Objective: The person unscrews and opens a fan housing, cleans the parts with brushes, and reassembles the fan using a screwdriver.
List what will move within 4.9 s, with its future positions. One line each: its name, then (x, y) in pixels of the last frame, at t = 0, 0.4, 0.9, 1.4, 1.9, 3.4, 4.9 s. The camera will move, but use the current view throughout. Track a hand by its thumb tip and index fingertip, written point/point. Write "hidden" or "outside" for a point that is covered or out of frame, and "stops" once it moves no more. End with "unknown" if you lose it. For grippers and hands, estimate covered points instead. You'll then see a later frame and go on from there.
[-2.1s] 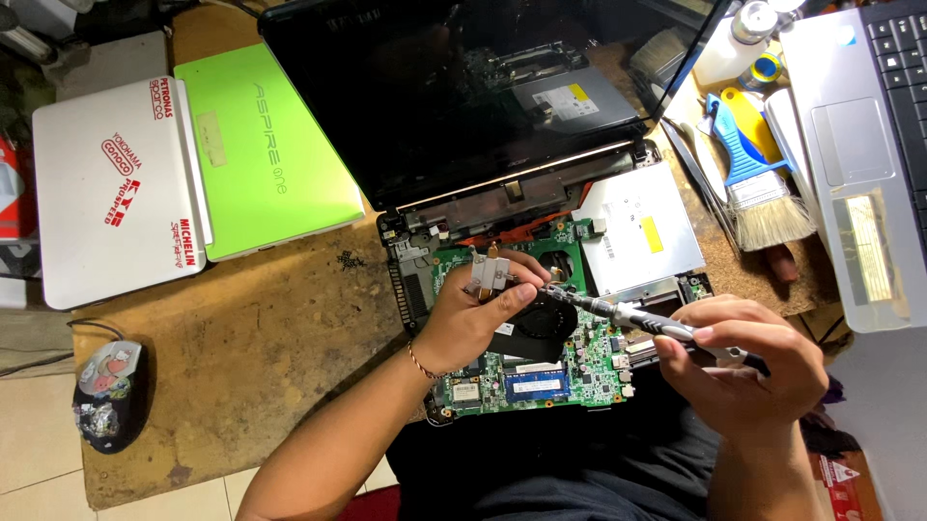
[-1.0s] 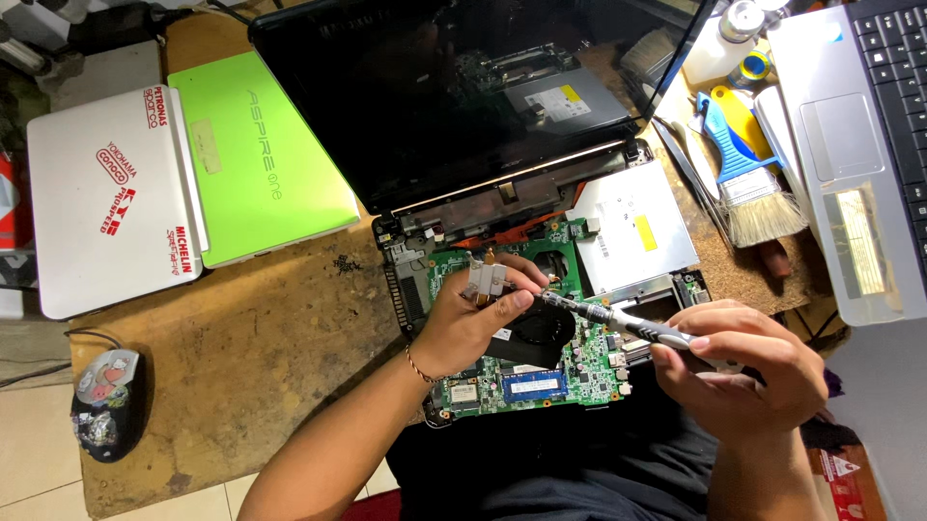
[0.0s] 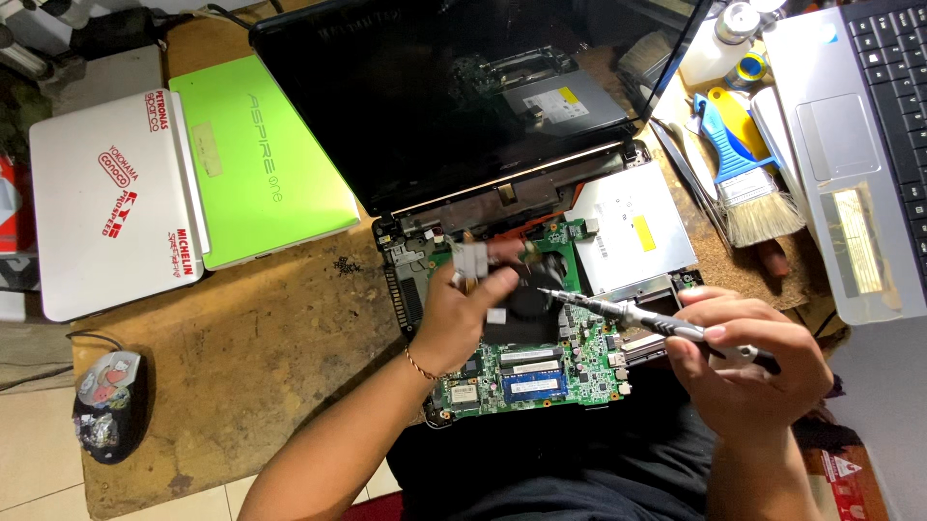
black and silver precision screwdriver: (655, 321) (607, 303) (625, 266) (580, 265) (601, 303) (590, 308) (577, 285)
black laptop fan with copper heat pipe: (521, 301) (532, 264) (574, 289) (544, 294) (523, 265) (526, 265) (518, 250)
left hand: (513, 277)/(520, 257) (486, 275)/(487, 246) (422, 290)/(532, 252) (519, 298)/(533, 288) (513, 278)/(528, 248) (517, 284)/(533, 251) (506, 275)/(518, 258)
right hand: (674, 343)/(713, 336) (632, 319)/(654, 309) (649, 282)/(676, 283) (593, 270)/(630, 267) (610, 317)/(646, 318) (601, 335)/(622, 325) (578, 315)/(633, 302)

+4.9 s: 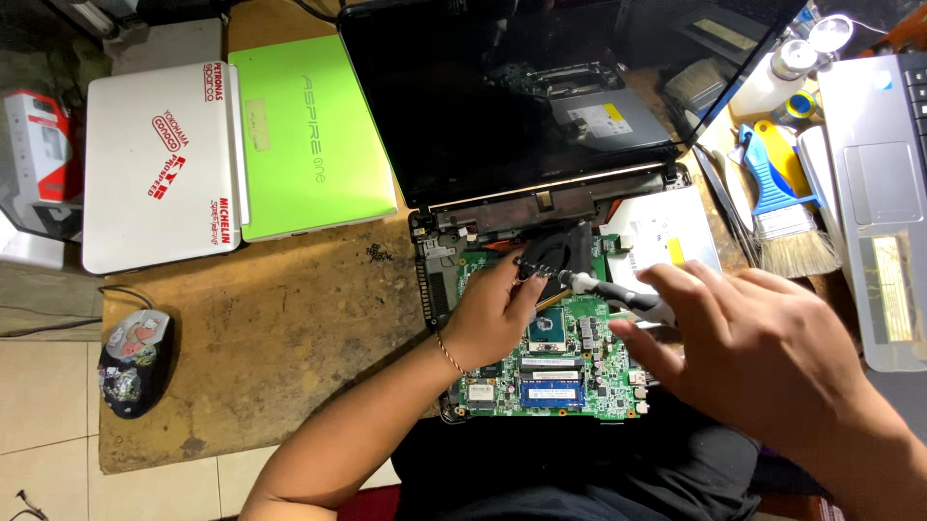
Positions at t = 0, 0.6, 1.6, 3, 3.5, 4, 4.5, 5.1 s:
black and silver precision screwdriver: (620, 295) (612, 304) (620, 297) (619, 313) (620, 310) (615, 305) (602, 306) (602, 310)
black laptop fan with copper heat pipe: (555, 256) (547, 254) (536, 246) (541, 244) (538, 242) (533, 236) (522, 232) (525, 233)
left hand: (542, 279)/(553, 264) (536, 275)/(543, 246) (525, 270)/(520, 236) (531, 279)/(530, 231) (528, 277)/(524, 229) (527, 274)/(517, 223) (517, 270)/(504, 215) (516, 268)/(508, 219)
right hand: (617, 325)/(676, 318) (611, 327)/(668, 318) (614, 325)/(664, 297) (616, 333)/(644, 324) (609, 328)/(648, 328) (616, 316)/(638, 313) (615, 334)/(648, 311) (597, 330)/(632, 321)

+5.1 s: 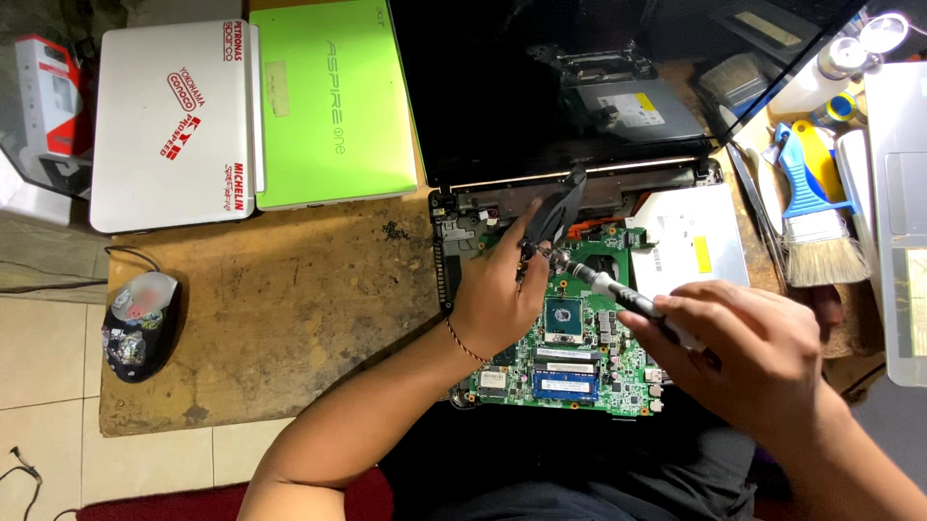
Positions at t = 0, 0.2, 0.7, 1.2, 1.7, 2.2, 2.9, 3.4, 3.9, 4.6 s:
black and silver precision screwdriver: (632, 300) (640, 298) (639, 294) (649, 299) (648, 307) (647, 303) (651, 313) (654, 310) (655, 311) (794, 287)
black laptop fan with copper heat pipe: (552, 217) (549, 213) (548, 212) (559, 221) (557, 215) (554, 219) (559, 220) (556, 214) (564, 222) (570, 239)
left hand: (540, 252)/(535, 201) (539, 250)/(536, 200) (542, 249)/(534, 197) (551, 253)/(544, 202) (549, 255)/(541, 201) (544, 255)/(541, 206) (546, 258)/(542, 207) (548, 258)/(542, 206) (554, 264)/(550, 212) (560, 250)/(549, 193)
right hand: (625, 320)/(663, 313) (624, 315)/(666, 300) (628, 321)/(681, 287) (637, 314)/(673, 309) (653, 335)/(685, 323) (639, 329)/(689, 315) (643, 332)/(688, 332) (631, 347)/(693, 308) (651, 329)/(695, 327) (785, 286)/(821, 298)

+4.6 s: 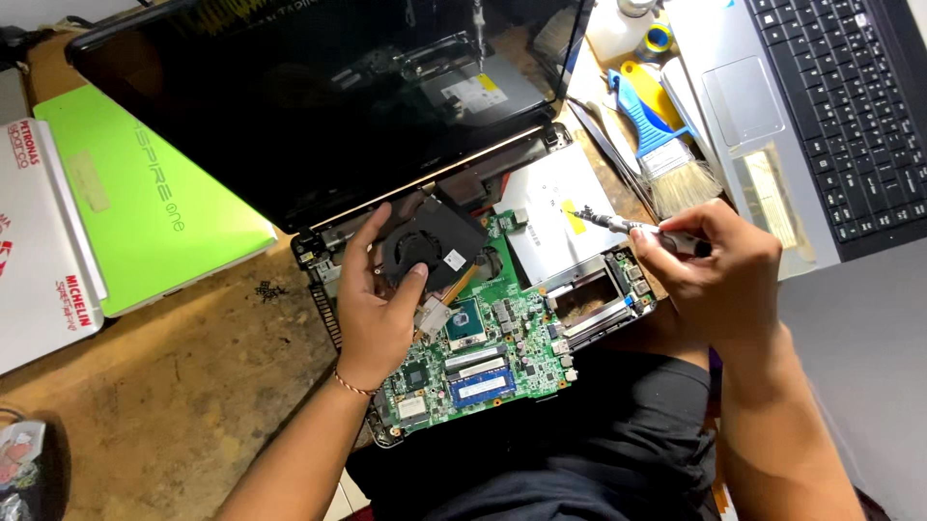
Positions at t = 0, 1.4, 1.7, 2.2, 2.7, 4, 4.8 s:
black and silver precision screwdriver: (643, 232) (559, 304) (562, 303) (567, 306) (566, 310) (542, 306) (538, 306)
black laptop fan with copper heat pipe: (429, 252) (461, 268) (465, 266) (467, 269) (465, 274) (434, 274) (431, 273)
left hand: (422, 266)/(393, 213) (445, 282)/(455, 278) (445, 281)/(458, 279) (446, 283)/(461, 281) (454, 292)/(463, 282) (420, 284)/(428, 248) (423, 287)/(427, 248)
right hand: (636, 233)/(667, 235) (562, 322)/(602, 307) (564, 323)/(604, 308) (568, 323)/(608, 309) (567, 331)/(609, 310) (547, 317)/(583, 312) (544, 317)/(578, 312)

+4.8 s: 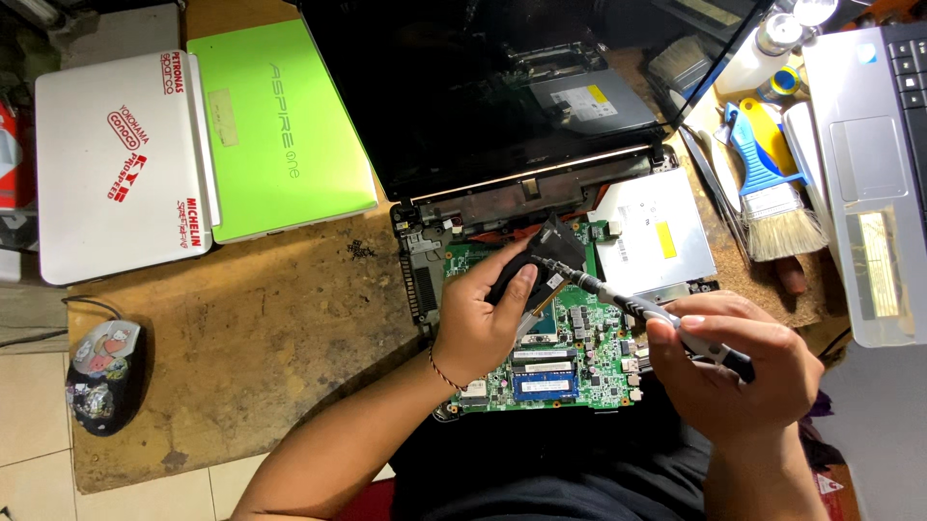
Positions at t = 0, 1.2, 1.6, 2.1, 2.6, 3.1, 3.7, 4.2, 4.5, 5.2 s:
black and silver precision screwdriver: (649, 313) (627, 304) (628, 295) (626, 301) (623, 299) (619, 305) (619, 303) (625, 302) (624, 304) (617, 300)
black laptop fan with copper heat pipe: (536, 262) (519, 252) (512, 250) (507, 252) (507, 251) (509, 254) (505, 248) (507, 248) (510, 253) (516, 252)
left hand: (529, 273)/(533, 238) (517, 268)/(514, 227) (508, 267)/(506, 225) (508, 270)/(501, 226) (507, 268)/(500, 223) (511, 272)/(504, 227) (506, 272)/(494, 228) (508, 271)/(500, 224) (511, 273)/(499, 228) (505, 267)/(500, 229)
right hand: (652, 325)/(694, 327) (627, 326)/(666, 307) (643, 330)/(681, 293) (644, 327)/(686, 297) (634, 325)/(676, 294) (636, 328)/(680, 304) (634, 329)/(667, 317) (614, 330)/(664, 298) (620, 312)/(671, 323) (618, 335)/(666, 299)

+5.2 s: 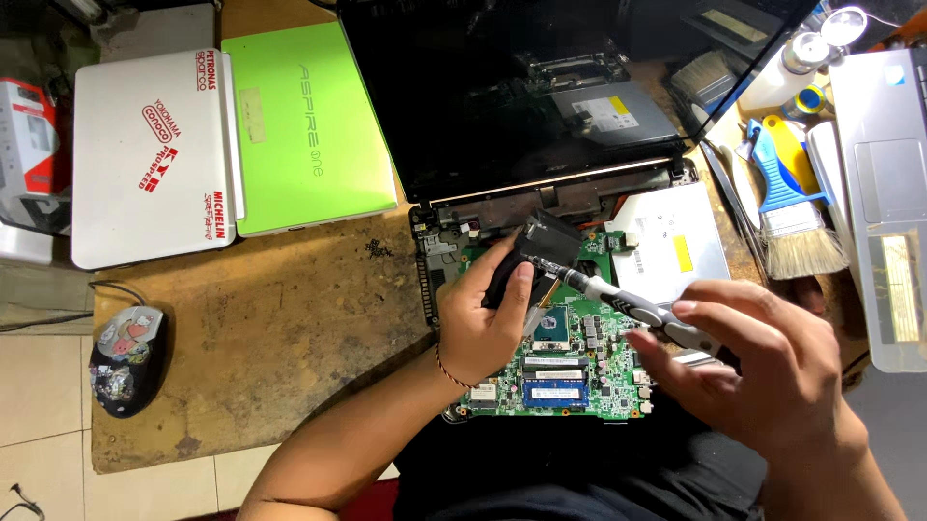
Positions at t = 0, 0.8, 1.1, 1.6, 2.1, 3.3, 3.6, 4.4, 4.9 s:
black and silver precision screwdriver: (637, 308) (664, 315) (811, 245) (787, 252) (733, 259) stops
black laptop fan with copper heat pipe: (535, 258) (536, 261) (540, 261) (548, 265) (534, 250) (610, 271) (599, 277) (632, 236) (598, 272)
left hand: (523, 272)/(519, 234) (525, 273)/(527, 241) (529, 258)/(516, 258) (536, 258)/(529, 254) (515, 244)/(518, 218) (554, 281)/(555, 259) (543, 280)/(547, 271) (560, 279)/(554, 222) (541, 269)/(542, 239)
right hand: (635, 344)/(686, 310) (661, 343)/(717, 316) (829, 269)/(869, 260) (786, 266)/(819, 269) (735, 275)/(752, 272) (631, 278)/(683, 219) (622, 284)/(660, 226) (653, 249)/(689, 189) (613, 271)/(639, 239)

